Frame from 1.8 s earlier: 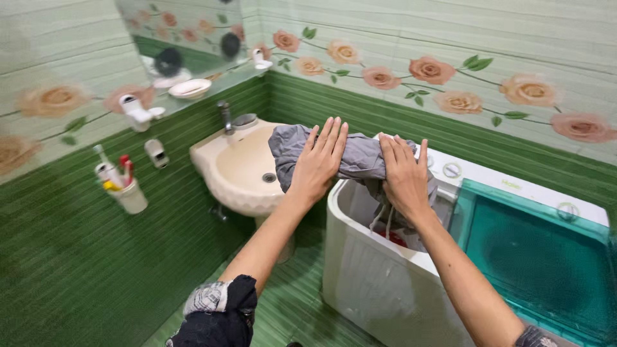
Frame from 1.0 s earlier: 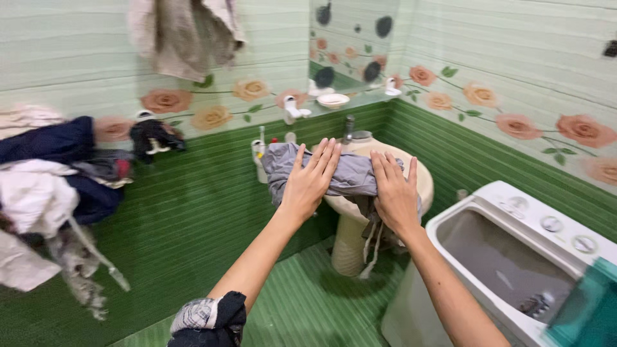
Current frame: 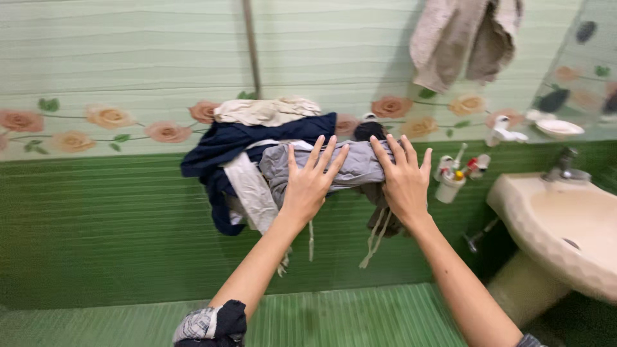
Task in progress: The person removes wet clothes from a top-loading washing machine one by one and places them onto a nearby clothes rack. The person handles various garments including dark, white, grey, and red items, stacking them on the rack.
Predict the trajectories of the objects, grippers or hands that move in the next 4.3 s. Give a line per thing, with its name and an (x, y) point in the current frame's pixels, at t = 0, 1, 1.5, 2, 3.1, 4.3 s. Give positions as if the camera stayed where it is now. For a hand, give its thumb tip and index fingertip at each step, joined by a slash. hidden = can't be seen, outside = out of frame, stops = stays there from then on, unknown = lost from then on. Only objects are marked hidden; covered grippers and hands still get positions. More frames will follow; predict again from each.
grey drawstring trousers: (355, 167) (292, 101) (301, 94) (291, 109) (288, 105) (288, 105)
left hand: (320, 176)/(348, 146) (264, 115)/(283, 92) (288, 93)/(282, 80) (287, 112)/(278, 103) (283, 128)/(264, 103) (431, 252)/(433, 206)
right hand: (392, 170)/(374, 138) (309, 118)/(309, 91) (319, 88)/(323, 78) (305, 111)/(312, 108) (324, 129)/(344, 114) (457, 262)/(512, 244)

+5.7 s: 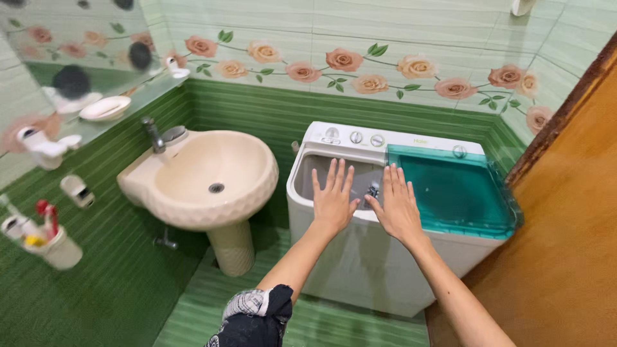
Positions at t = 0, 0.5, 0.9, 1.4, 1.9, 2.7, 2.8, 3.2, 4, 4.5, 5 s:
grey shirt: hidden hidden (341, 226) (341, 226) (341, 226) (334, 227) (333, 227) (334, 227) (334, 228) (331, 237) (335, 234)
left hand: (359, 201)/(350, 167) (344, 177)/(340, 150) (346, 180)/(343, 157) (341, 195)/(340, 176) (332, 214)/(337, 198) (329, 232)/(329, 225) (329, 232)/(327, 226) (329, 230)/(326, 226) (326, 231)/(325, 220) (322, 229)/(322, 225) (334, 231)/(331, 223)
right hand: (366, 197)/(389, 168) (357, 173)/(376, 151) (355, 173)/(369, 155) (344, 187)/(354, 172) (342, 211)/(349, 198) (331, 238)/(333, 237) (330, 240)/(332, 239) (331, 241)/(333, 240) (331, 210)/(329, 213) (336, 238)/(335, 239) (339, 221)/(339, 221)

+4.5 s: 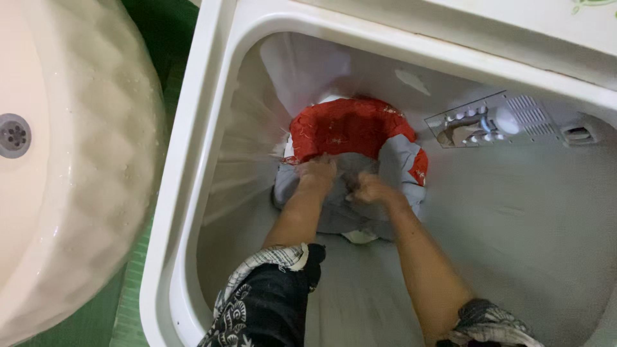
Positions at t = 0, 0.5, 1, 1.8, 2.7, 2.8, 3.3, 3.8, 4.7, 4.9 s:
grey shirt: (345, 191) (351, 222) (382, 212) hidden hidden hidden hidden hidden hidden hidden
left hand: (328, 178)/(330, 161) (346, 226)/(344, 187) (351, 198)/(345, 168) unknown
right hand: (356, 193)/(356, 189) (365, 190)/(365, 181) (452, 114)/(442, 113) unknown

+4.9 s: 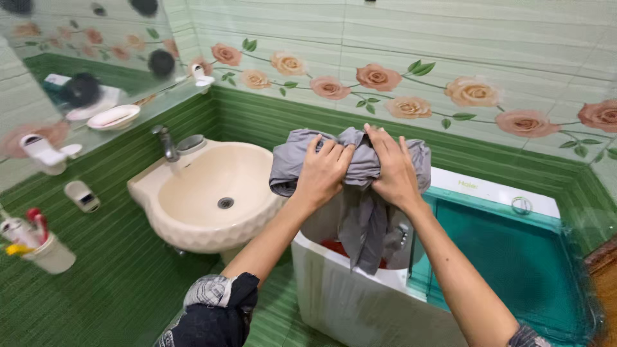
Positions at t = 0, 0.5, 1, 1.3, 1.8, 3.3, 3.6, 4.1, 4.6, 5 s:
grey shirt: (359, 169) (302, 184) (139, 227) outside outside hidden hidden hidden hidden hidden
left hand: (338, 170)/(352, 144) (275, 188)/(281, 149) (103, 240)/(84, 195) outside outside unknown
right hand: (375, 177)/(369, 126) (324, 187)/(314, 139) (189, 224)/(142, 167) (48, 291)/outside outside unknown

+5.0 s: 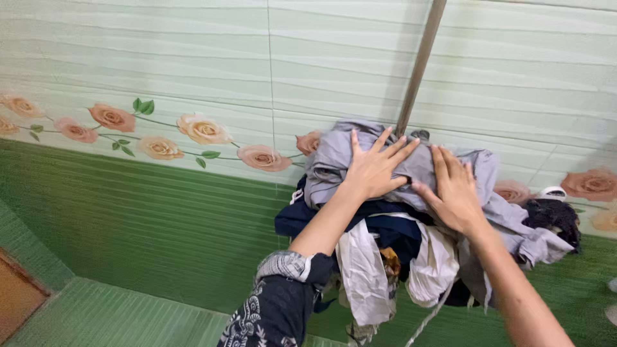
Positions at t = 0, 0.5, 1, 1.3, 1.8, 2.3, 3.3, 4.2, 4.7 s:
grey shirt: (410, 173) (434, 173) (424, 169) (398, 170) (405, 183) (357, 150) (357, 150) (357, 150) hidden
left hand: (406, 182)/(415, 142) (413, 188)/(421, 141) (420, 179)/(412, 138) (393, 164)/(373, 121) (391, 165)/(366, 158) (389, 164)/(366, 132) (516, 307)/(530, 252) outside unknown
right hand: (412, 188)/(434, 145) (491, 201)/(486, 148) (466, 165)/(484, 142) (396, 147)/(410, 121) (398, 157)/(411, 147) (408, 163)/(426, 130) (533, 303)/(604, 280) outside unknown

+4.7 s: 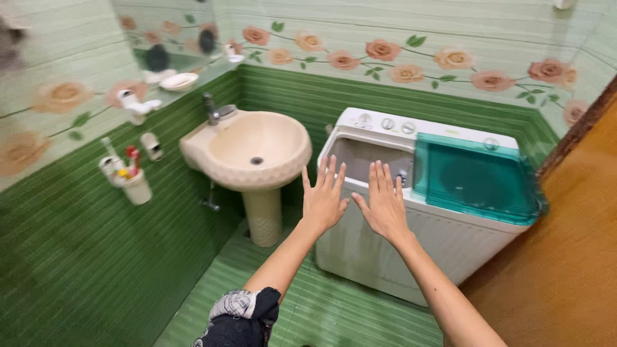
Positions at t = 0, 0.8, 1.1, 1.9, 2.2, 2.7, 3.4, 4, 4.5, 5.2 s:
red patterned garment: hidden (363, 205) (363, 205) (363, 205) (363, 205) (363, 205) (355, 204) (358, 182) (362, 158) (376, 121)
left hand: (347, 203)/(342, 165) (364, 157)/(366, 130) (367, 157)/(369, 134) (356, 190)/(357, 176) (349, 202)/(354, 192) (347, 209)/(346, 208) (343, 210)/(343, 207) (350, 201)/(353, 189) (372, 166)/(368, 155) (381, 84)/(383, 93)
right hand: (354, 196)/(374, 165) (375, 150)/(392, 130) (374, 149)/(389, 132) (359, 188)/(367, 178) (357, 203)/(362, 194) (350, 215)/(351, 213) (354, 233)/(355, 232) (365, 191)/(363, 196) (378, 139)/(372, 145) (368, 146)/(393, 127)

